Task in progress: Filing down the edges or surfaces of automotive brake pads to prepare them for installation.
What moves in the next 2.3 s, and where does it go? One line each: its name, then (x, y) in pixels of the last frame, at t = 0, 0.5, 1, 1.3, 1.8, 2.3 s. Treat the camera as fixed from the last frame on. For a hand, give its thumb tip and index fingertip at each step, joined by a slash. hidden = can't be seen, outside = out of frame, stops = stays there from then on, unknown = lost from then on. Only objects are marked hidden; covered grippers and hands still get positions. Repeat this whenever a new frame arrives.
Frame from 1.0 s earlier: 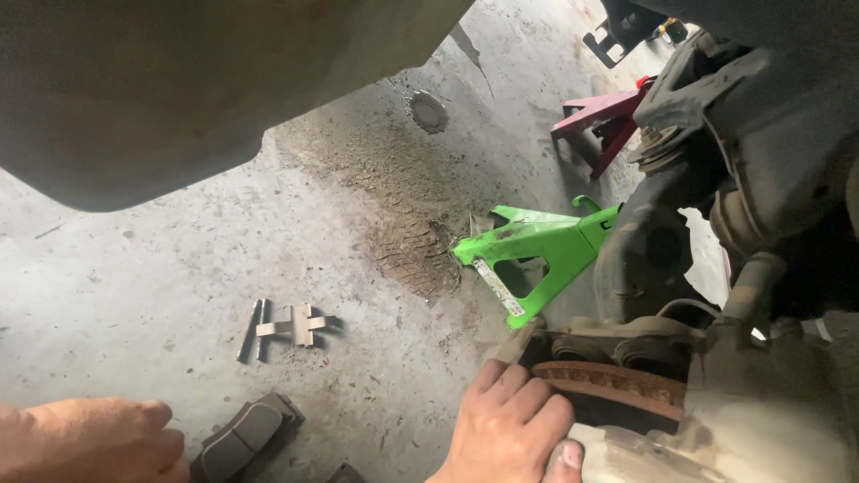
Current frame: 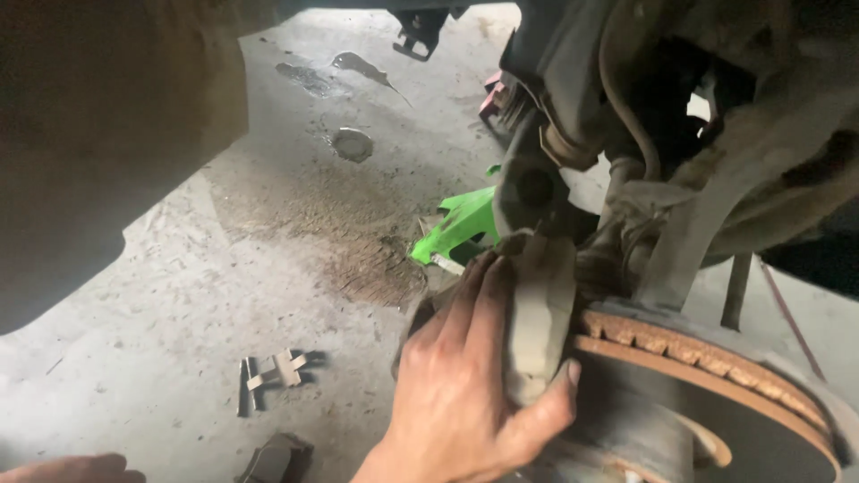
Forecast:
dark brake pad: (331, 469) (351, 476) outside outside stops
left hand: (572, 374)/(492, 257) outside/(334, 459) outside stops

